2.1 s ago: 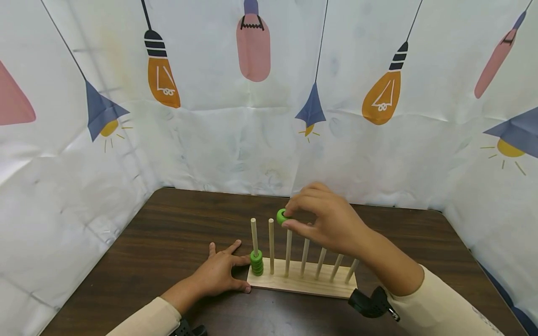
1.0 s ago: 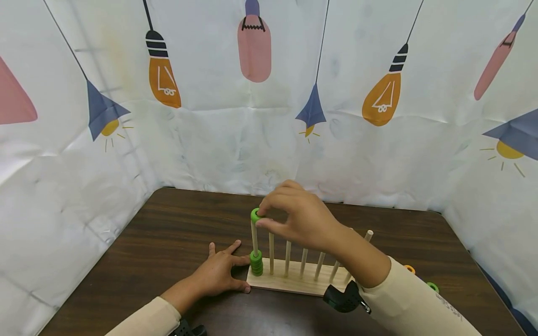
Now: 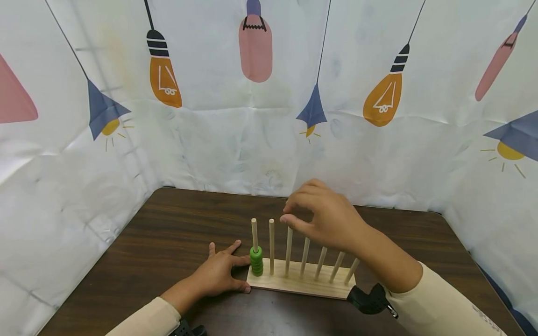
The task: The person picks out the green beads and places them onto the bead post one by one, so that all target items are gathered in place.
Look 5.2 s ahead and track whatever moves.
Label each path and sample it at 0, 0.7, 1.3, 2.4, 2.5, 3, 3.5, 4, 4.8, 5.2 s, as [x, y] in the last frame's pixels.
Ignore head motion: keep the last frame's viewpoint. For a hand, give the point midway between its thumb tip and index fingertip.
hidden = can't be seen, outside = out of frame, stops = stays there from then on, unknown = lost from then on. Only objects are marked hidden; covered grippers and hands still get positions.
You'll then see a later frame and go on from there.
green ring bead: hidden [427, 299] [427, 299] [427, 299] [427, 299] [428, 303] [433, 306] [423, 286] [404, 249] [396, 240]
right hand: [276, 221] [342, 224] [389, 239] [418, 307] [418, 310] [421, 313] [425, 315] [415, 294] [398, 260] [386, 248]

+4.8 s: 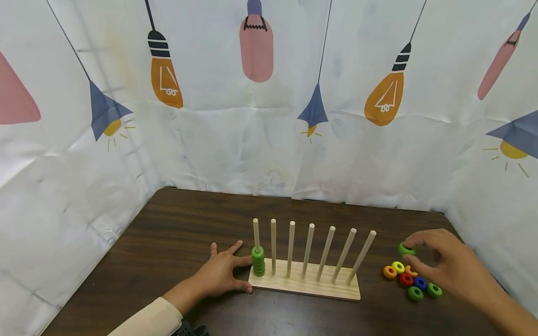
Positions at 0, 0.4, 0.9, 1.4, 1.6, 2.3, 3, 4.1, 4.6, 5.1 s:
green ring bead: [407, 249] [398, 239] [387, 231] [382, 229] [376, 228] [359, 227] [342, 226] [318, 224] [306, 221] [297, 219]
right hand: [401, 260] [388, 247] [382, 240] [376, 237] [370, 237] [351, 236] [332, 234] [310, 231] [298, 228] [289, 226]

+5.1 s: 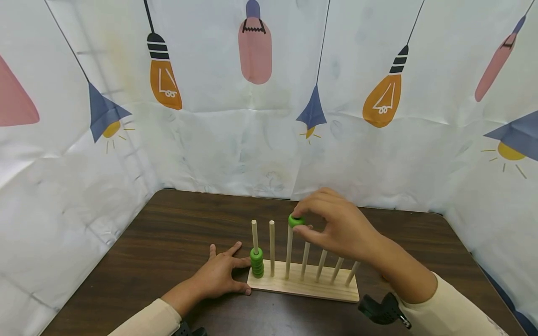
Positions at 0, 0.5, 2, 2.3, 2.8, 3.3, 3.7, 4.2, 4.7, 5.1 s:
green ring bead: [296, 220] [285, 219] [254, 219] [255, 248] stops
right hand: [287, 228] [275, 226] [242, 226] [248, 226] [297, 220] [343, 220] [382, 231] [400, 270] [404, 296] [402, 306]

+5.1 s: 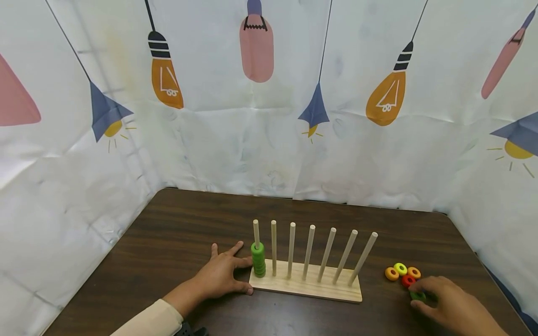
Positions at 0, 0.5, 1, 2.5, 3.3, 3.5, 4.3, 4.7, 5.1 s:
green ring bead: [418, 296] [418, 296] [418, 298] [401, 273] [398, 246] [397, 241] [388, 230] [379, 227] [366, 228]
right hand: [406, 307] [407, 306] [413, 306] [395, 283] [392, 254] [392, 250] [383, 237] [372, 234] [359, 234]

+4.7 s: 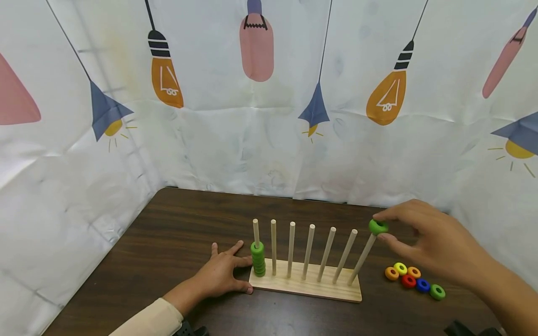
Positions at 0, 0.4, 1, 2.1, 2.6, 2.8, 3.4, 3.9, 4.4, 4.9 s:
green ring bead: [378, 227] [365, 227] [352, 226] [333, 225] [324, 224] [321, 224] [309, 223] [301, 222] [293, 220] [283, 220]
right hand: [372, 233] [359, 233] [346, 233] [325, 232] [316, 232] [313, 231] [301, 230] [292, 228] [285, 225] [273, 225]

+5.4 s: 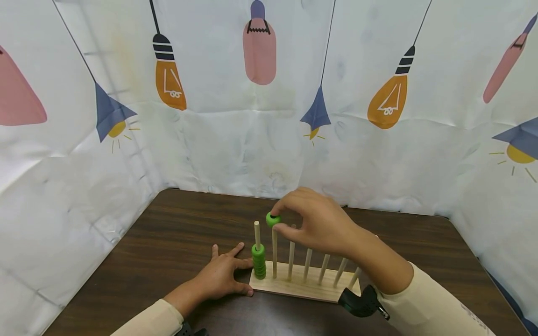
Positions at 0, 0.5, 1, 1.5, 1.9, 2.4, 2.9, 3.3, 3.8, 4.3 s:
green ring bead: [273, 219] [258, 219] [258, 244] stops
right hand: [265, 226] [251, 226] [256, 227] [301, 221] [335, 218] [379, 227] [406, 249] [416, 275] [427, 303] [432, 307]

